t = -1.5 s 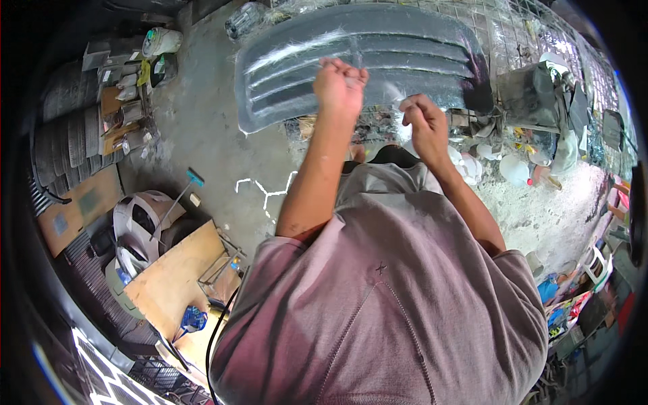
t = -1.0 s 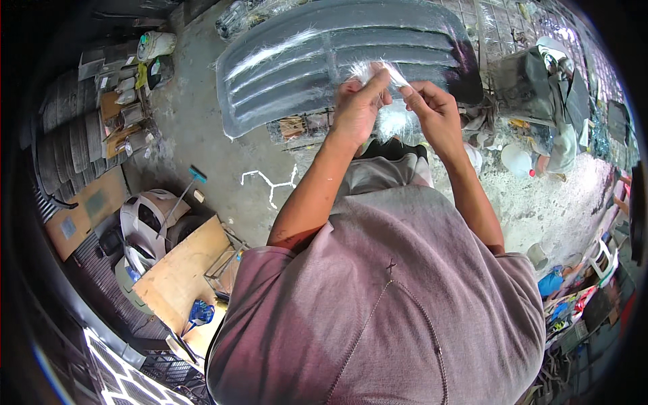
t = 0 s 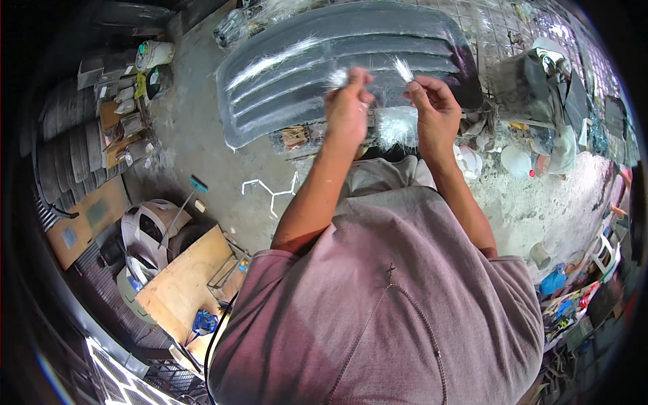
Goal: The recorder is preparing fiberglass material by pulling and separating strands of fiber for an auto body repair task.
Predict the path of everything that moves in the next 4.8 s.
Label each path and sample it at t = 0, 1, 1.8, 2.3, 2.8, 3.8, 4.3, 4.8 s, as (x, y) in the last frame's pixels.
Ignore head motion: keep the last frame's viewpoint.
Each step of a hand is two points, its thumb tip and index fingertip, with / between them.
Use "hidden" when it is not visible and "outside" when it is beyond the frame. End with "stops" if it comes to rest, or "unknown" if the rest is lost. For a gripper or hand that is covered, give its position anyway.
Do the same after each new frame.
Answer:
white fiberglass strand bundle: (339, 79) (278, 177) (285, 169) (289, 157) (356, 103) (364, 115) (327, 160) (321, 173)
left hand: (354, 70)/(362, 74) (264, 166)/(268, 163) (273, 156)/(276, 155) (273, 144)/(278, 142) (331, 78)/(353, 86) (358, 93)/(369, 96) (323, 139)/(329, 136) (313, 151)/(320, 148)
right hand: (413, 85)/(414, 81) (330, 41)/(328, 36) (325, 43)/(322, 38) (389, 28)/(381, 16) (373, 115)/(368, 102) (405, 102)/(402, 111) (359, 39)/(359, 40) (357, 34)/(363, 32)

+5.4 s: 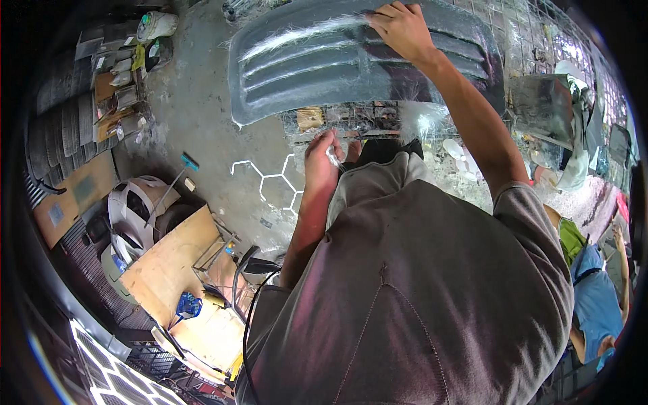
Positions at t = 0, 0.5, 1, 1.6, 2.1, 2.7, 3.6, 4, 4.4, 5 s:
white fiberglass strand bundle: (333, 155) (319, 130) (322, 103) (346, 111) (364, 91) (316, 105) (310, 143) (316, 135) (340, 92) (370, 84)
left hand: (328, 133)/(334, 132) (305, 109)/(316, 109) (301, 80)/(321, 90) (329, 76)/(331, 82) (367, 95)/(374, 88) (314, 82)/(318, 79) (301, 121)/(304, 118) (307, 114)/(310, 110) (316, 70)/(332, 79) (354, 65)/(373, 68)
right hand: (378, 25)/(379, 26) (380, 63)/(381, 48) (334, 111)/(335, 117) (351, 115)/(348, 120) (385, 114)/(382, 115) (418, 46)/(423, 43) (395, 28)/(390, 22) (403, 25)/(401, 16) (351, 105)/(353, 92) (380, 87)/(373, 93)

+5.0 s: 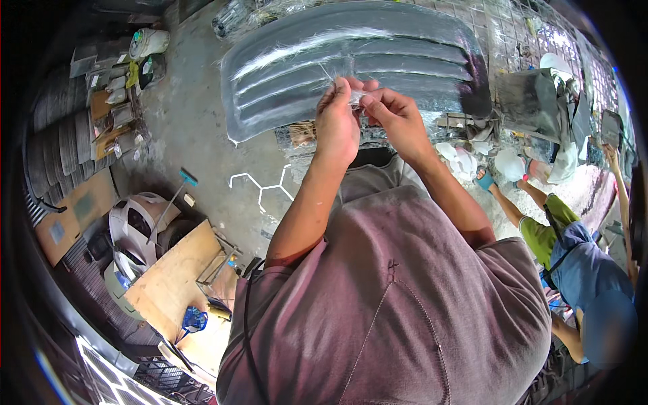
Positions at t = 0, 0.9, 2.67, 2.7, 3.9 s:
white fiberglass strand bundle: (356, 97) (391, 38) hidden hidden hidden
fluffy white fiberglass clump: (410, 125) (410, 125) (410, 125) (410, 125) (425, 120)
left hand: (340, 80)/(358, 81) (292, 151)/(302, 154) (273, 106)/(276, 91) (254, 108)/(253, 93) (414, 123)/(414, 123)
right hand: (366, 100)/(360, 105) (399, 41)/(400, 38) (433, 143)/(439, 137) (429, 144)/(437, 140) (441, 131)/(439, 126)

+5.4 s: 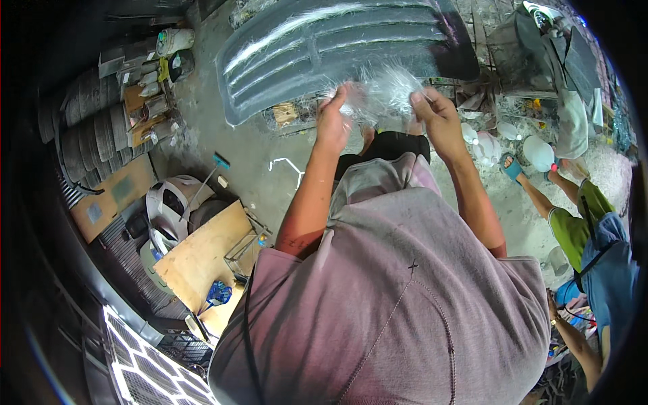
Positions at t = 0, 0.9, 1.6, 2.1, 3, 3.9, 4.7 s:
fluffy white fiberglass clump: (383, 93) (361, 101) (359, 81) (363, 90) (381, 90) (384, 89) (338, 84)
left hand: (337, 88)/(349, 84) (356, 94)/(366, 90) (338, 82)/(363, 74) (334, 81)/(354, 71) (317, 74)/(340, 70) (367, 73)/(366, 70) (304, 69)/(322, 66)
right hand: (412, 96)/(409, 105) (364, 111)/(366, 110) (358, 89)/(370, 81) (370, 94)/(374, 108) (393, 91)/(391, 100) (366, 104)/(370, 108) (326, 99)/(347, 93)

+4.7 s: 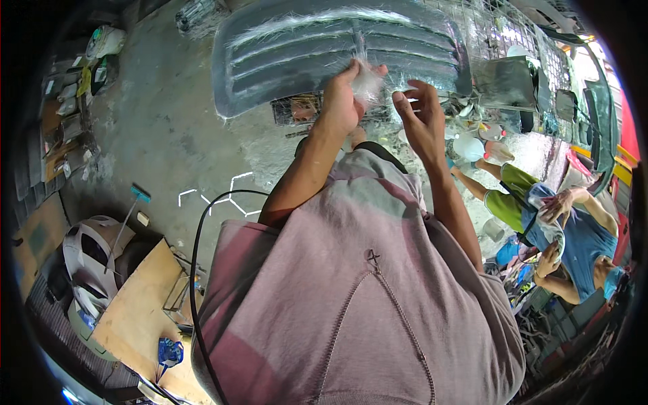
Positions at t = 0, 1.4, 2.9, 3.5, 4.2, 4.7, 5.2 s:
fluffy white fiberglass clump: (368, 83) (367, 86) (371, 84) (359, 81) (357, 83) (371, 89) (325, 73)
left hand: (354, 60)/(370, 62) (354, 59)/(373, 68) (341, 54)/(384, 59) (343, 55)/(356, 61) (346, 49)/(359, 49) (358, 65)/(376, 71) (313, 47)/(322, 52)
right hand: (396, 93)/(405, 92) (378, 94)/(372, 101) (422, 84)/(410, 89) (368, 92)/(365, 101) (390, 95)/(395, 91) (383, 96)/(383, 97) (410, 112)/(404, 121)

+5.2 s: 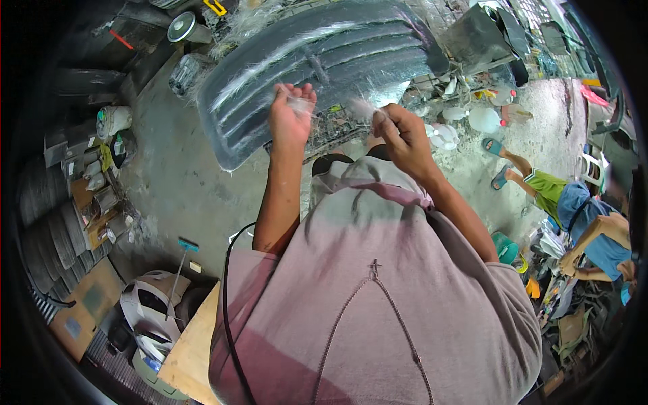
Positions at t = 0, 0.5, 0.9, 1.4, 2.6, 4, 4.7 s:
fluffy white fiberglass clump: (300, 104) (341, 102) (339, 113) (300, 107) (356, 106) (344, 85) (321, 92)
left hand: (279, 85)/(289, 87) (320, 80)/(336, 78) (324, 87)/(330, 87) (273, 79)/(286, 86) (334, 78)/(340, 83) (362, 91)/(365, 95) (345, 81)/(352, 83)
right hand: (378, 117)/(378, 127) (357, 110)/(363, 112) (354, 115)/(356, 120) (396, 120)/(394, 128) (371, 112)/(369, 112) (386, 84)/(380, 97) (390, 87)/(391, 85)

